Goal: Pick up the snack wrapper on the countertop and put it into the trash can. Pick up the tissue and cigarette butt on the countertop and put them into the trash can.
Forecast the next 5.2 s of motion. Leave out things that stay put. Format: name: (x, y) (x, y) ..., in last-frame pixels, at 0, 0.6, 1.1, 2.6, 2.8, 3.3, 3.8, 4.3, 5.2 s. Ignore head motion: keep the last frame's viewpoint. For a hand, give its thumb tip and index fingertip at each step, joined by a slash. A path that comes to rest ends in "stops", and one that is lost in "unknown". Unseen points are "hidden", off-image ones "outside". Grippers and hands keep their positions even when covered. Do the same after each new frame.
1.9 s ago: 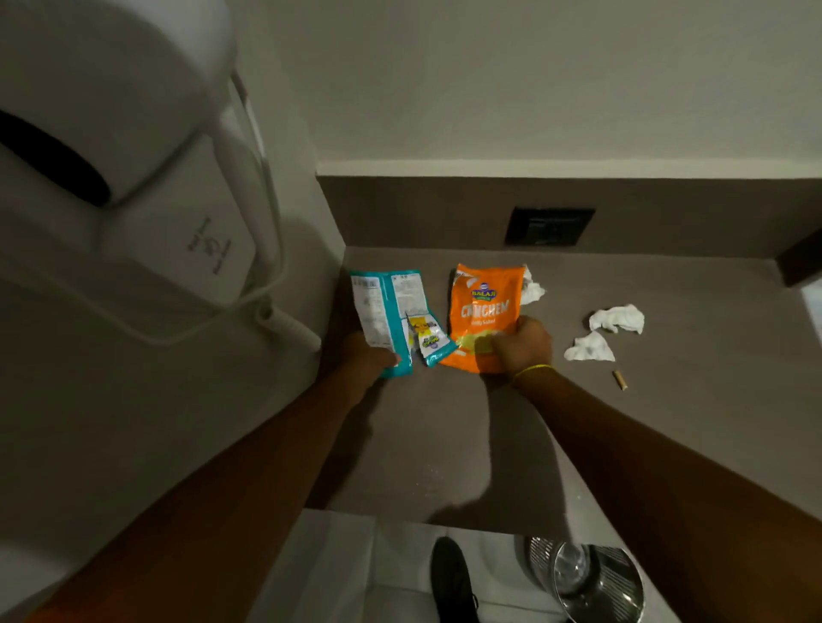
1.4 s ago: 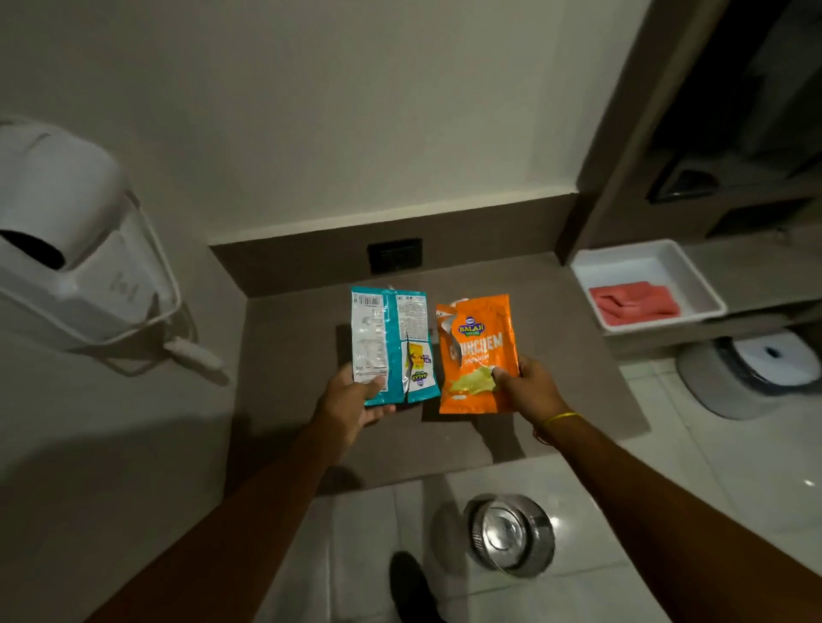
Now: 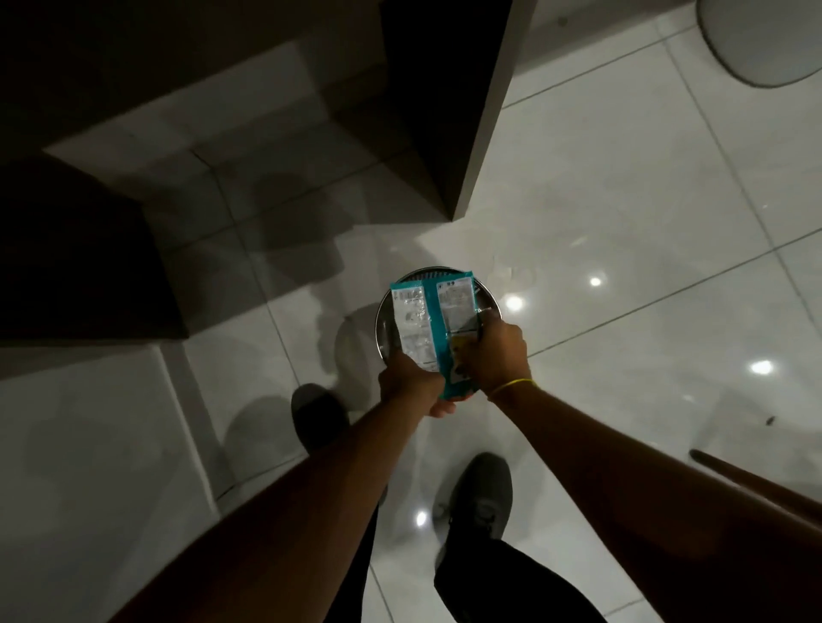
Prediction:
crumpled white tissue: outside outside outside outside outside hidden (419, 327) (415, 324) (409, 320)
larger crumpled white tissue: outside outside outside outside hidden hidden (452, 332) (438, 334) (418, 336)
left hand: (439, 370)/(422, 361) (423, 323)/(413, 319) (49, 49)/(275, 212) outside outside unknown
right hand: (467, 333)/(471, 327) (432, 345)/(451, 306) unknown

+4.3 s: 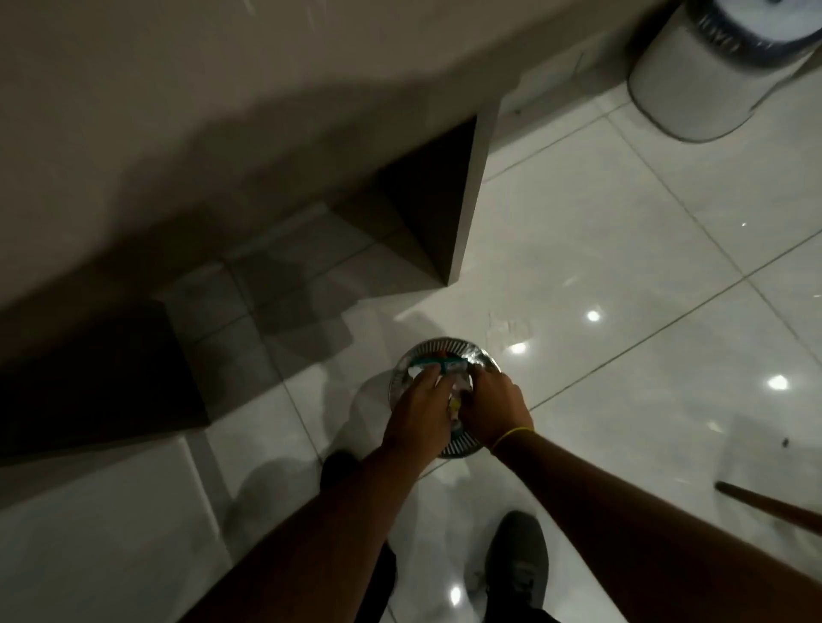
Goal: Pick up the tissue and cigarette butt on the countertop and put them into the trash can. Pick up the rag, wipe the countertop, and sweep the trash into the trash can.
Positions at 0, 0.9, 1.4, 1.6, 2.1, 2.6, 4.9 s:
larger crumpled white tissue: (446, 402) (425, 407) stops
cigarette butt: outside outside (229, 113) (314, 183) (497, 333) hidden hidden
left hand: (450, 411)/(450, 373) outside (205, 133)/outside (254, 175)/(227, 61) (343, 271)/(295, 68) (318, 215)/(271, 31) unknown
right hand: (464, 393)/(463, 373) outside outside outside (506, 367)/(511, 325) (443, 416)/(444, 384) unknown

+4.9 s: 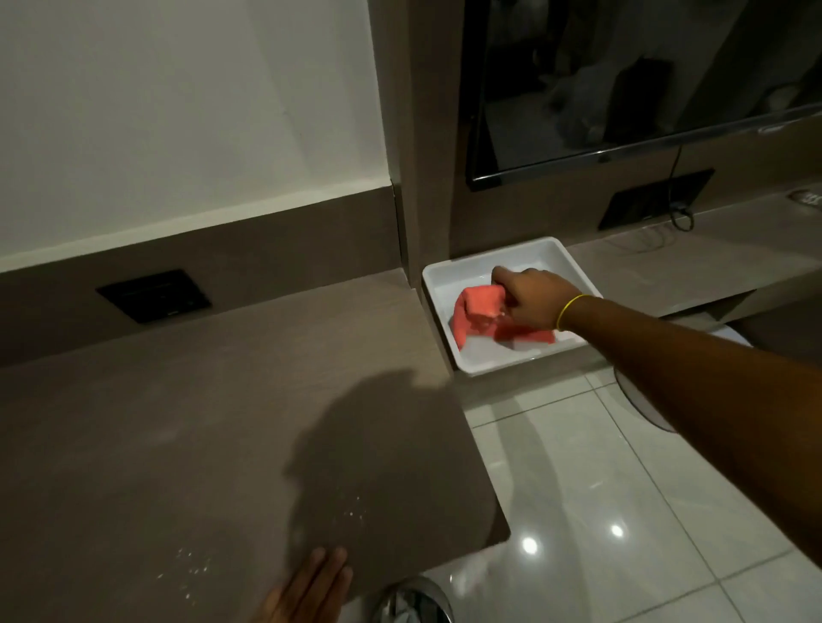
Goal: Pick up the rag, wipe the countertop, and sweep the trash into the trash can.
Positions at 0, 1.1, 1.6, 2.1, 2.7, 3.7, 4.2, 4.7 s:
coral red rag: hidden outside hidden hidden (383, 552) (221, 412) (224, 587) (115, 604)
round metal trash can: (414, 604) outside hidden hidden outside outside outside outside

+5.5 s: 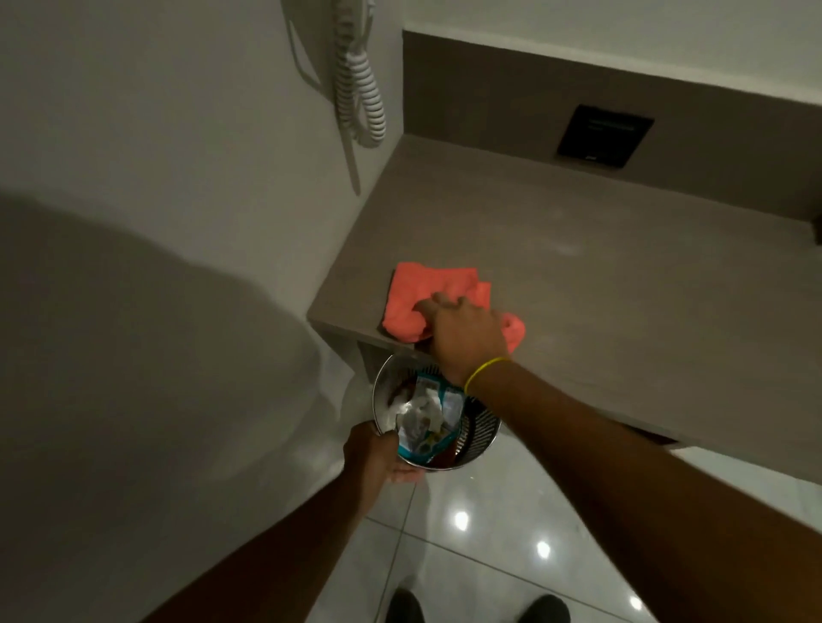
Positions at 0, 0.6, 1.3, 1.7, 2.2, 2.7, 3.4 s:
coral red rag: (443, 301) (556, 522) (616, 581) (601, 582) (765, 622) outside outside
round metal trash can: (435, 411) (486, 456) (578, 544) (565, 550) (678, 557) hidden hidden
left hand: (398, 442)/(403, 435) (447, 488)/(453, 486) (563, 559)/(558, 557) (547, 557)/(542, 552) (749, 526)/(775, 587) outside outside
right hand: (427, 342)/(422, 316) (575, 494)/(541, 483) (633, 581)/(619, 565) (615, 581)/(600, 565) (768, 597)/(746, 571) outside outside

